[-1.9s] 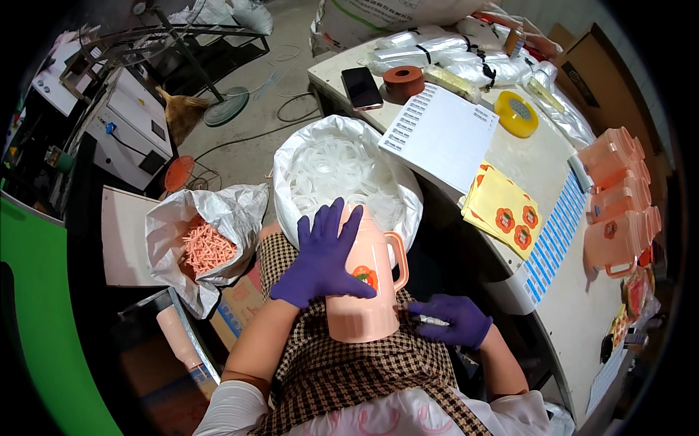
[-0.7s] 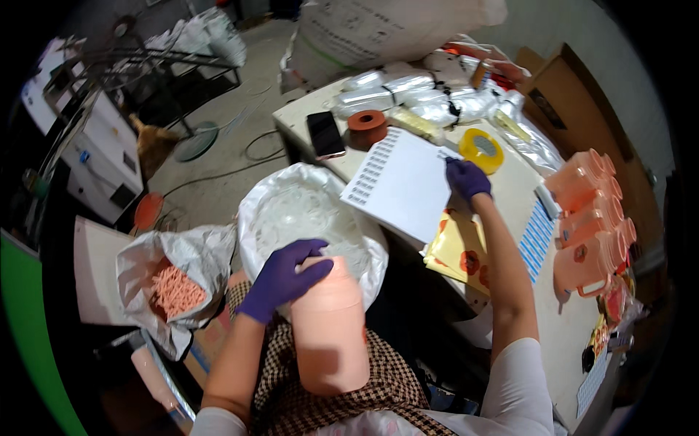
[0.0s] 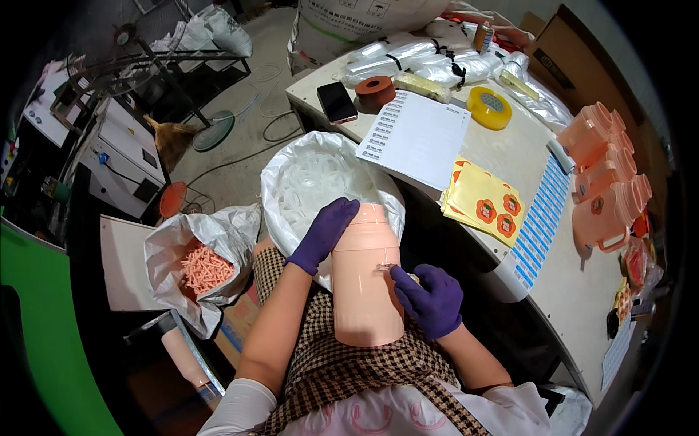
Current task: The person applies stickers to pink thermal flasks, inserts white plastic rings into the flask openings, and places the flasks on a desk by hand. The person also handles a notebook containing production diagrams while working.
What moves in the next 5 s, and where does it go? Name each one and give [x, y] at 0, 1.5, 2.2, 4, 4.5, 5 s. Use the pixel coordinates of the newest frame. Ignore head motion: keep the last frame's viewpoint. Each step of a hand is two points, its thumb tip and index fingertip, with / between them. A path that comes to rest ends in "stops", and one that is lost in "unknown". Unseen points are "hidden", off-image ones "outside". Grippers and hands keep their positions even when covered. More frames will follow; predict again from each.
pink thermal flask: [366, 277] [356, 281] [494, 257] hidden hidden hidden
pink thermal flask: [185, 358] [185, 358] hidden [189, 354] [178, 347] [171, 342]
small knife with wrapped handle: [405, 275] hidden [476, 170] stops
clear logo sticker: [386, 267] [359, 272] hidden hidden hidden hidden
pink plastic sprue: hidden hidden hidden hidden [168, 356] [152, 341]
left hand: [357, 208]/[355, 215] [348, 274]/[342, 202] [366, 256]/[366, 225] [194, 374]/[198, 375] [176, 344]/[161, 341] [160, 349]/[156, 330]
right hand: [399, 288]/[396, 269] [453, 222]/[444, 192] [526, 266]/[519, 241] [422, 264]/[412, 262] [391, 285]/[378, 281] [354, 308]/[335, 295]

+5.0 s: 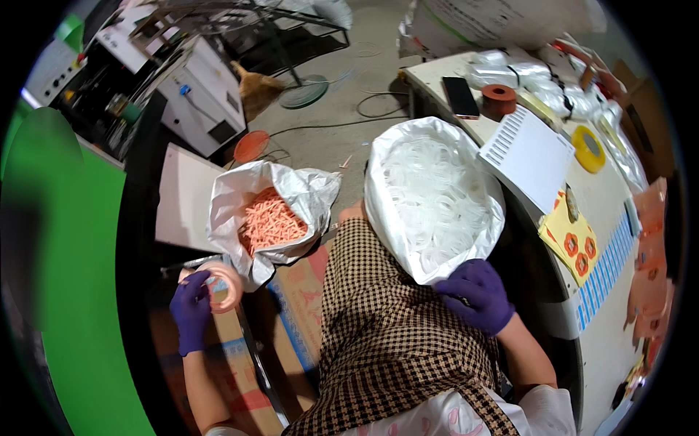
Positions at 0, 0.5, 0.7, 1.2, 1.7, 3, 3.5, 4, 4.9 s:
pink thermal flask: [216, 287] [326, 302] [321, 289] [323, 296] [216, 215] [321, 280] [323, 280] [348, 275] [439, 247]
pink plastic sprue: [199, 281] [338, 291] [316, 276] hidden hidden hidden hidden hidden hidden
left hand: [205, 292]/[208, 271] [335, 316]/[317, 261] [347, 316]/[301, 259] [370, 311]/[349, 274] [217, 230]/[144, 224] [355, 291]/[337, 261] [377, 301]/[360, 260] [378, 309]/[369, 270] [415, 297]/[437, 301]
right hand: [447, 303]/[437, 286] [351, 286]/[338, 273] [346, 289]/[332, 263] [357, 321]/[354, 307] [437, 213]/[434, 206] [429, 320]/[425, 310] [363, 300]/[351, 292] [367, 319]/[360, 313] [566, 316]/[572, 315]

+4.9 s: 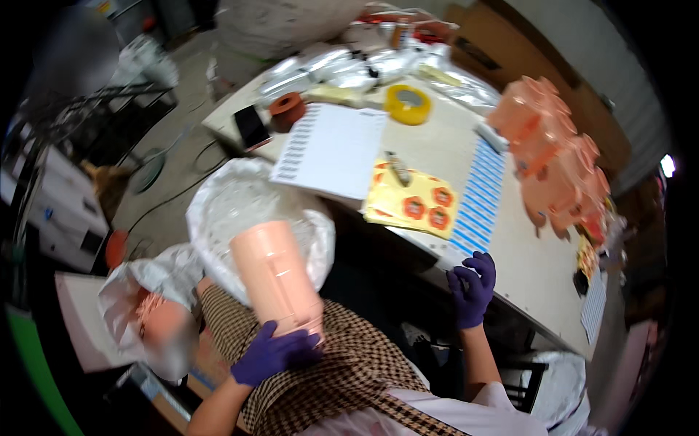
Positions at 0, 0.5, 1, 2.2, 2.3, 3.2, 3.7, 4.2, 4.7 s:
pink thermal flask: [277, 281] [284, 285] [282, 284] [291, 296] [291, 296] [291, 296] [291, 296] [291, 296] [286, 299]
small knife with wrapped handle: [399, 169] [399, 169] [399, 169] [413, 150] [436, 158] [452, 216] [455, 219] [408, 251] [342, 291]
orange flower sticker: [442, 196] [442, 196] [442, 196] [442, 196] [442, 196] [442, 196] [443, 196] [389, 229] [309, 276]
small blue and white sticker: [454, 268] [274, 239] hidden hidden hidden hidden hidden hidden hidden
left hand: [289, 329]/[306, 325] [307, 349]/[329, 347] [285, 355]/[297, 351] [352, 257]/[355, 228] [411, 265]/[418, 234] [423, 260]/[435, 232] [420, 260]/[434, 231] [422, 259]/[437, 231] [353, 375]/[366, 361]
right hand: [453, 271]/[459, 267] [275, 232]/[278, 231] [278, 232]/[273, 203] [414, 165]/[415, 144] [439, 174]/[439, 148] [449, 222]/[450, 212] [453, 221]/[454, 213] [490, 174]/[485, 167] [344, 304]/[334, 284]

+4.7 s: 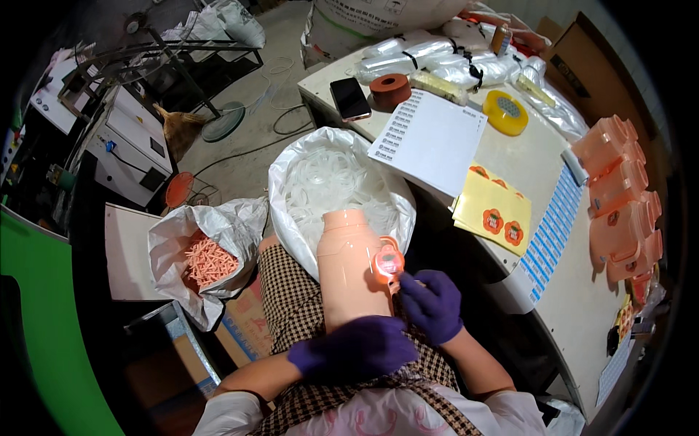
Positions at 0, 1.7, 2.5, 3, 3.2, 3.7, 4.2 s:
pink thermal flask: [354, 278] [362, 278] [369, 274] [372, 284] [370, 284] [370, 284] [364, 288]
small knife with wrapped handle: [413, 282] [482, 158] [445, 224] [408, 278] [396, 286] [392, 284] hidden
orange flower sticker: [388, 261] [394, 278] [400, 273] hidden hidden hidden hidden
clear logo sticker: hidden hidden hidden [393, 268] [379, 273] [378, 270] [367, 282]
left hand: [395, 368]/[412, 357] [378, 208]/[365, 210] [359, 204]/[371, 197] [365, 211]/[369, 206] [356, 211]/[363, 203] [360, 212]/[366, 204] [352, 216]/[357, 219]
right hand: [408, 295]/[405, 274] [485, 171]/[487, 159] [524, 103]/[522, 95] [405, 290]/[399, 270] [393, 293]/[383, 275] [391, 294]/[380, 273] [513, 221]/[511, 192]

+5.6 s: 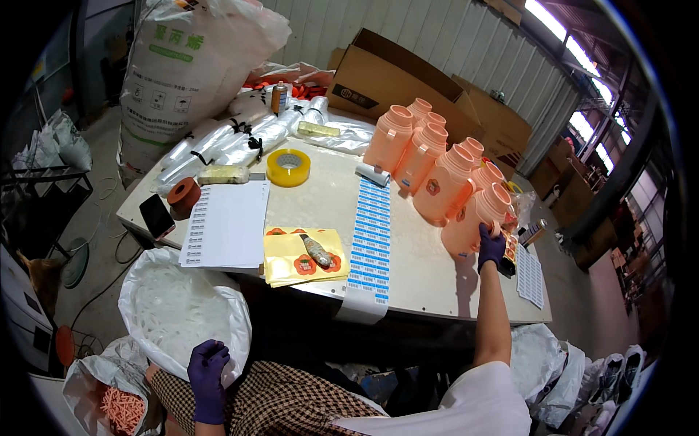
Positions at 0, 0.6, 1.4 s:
pink thermal flask: [476, 221] [478, 223] [495, 218]
left hand: [220, 356]/[216, 343] [196, 384]/[190, 373] [173, 379]/[168, 371]
right hand: [482, 225]/[484, 232] [461, 265]/[463, 255] [479, 262]/[480, 251]

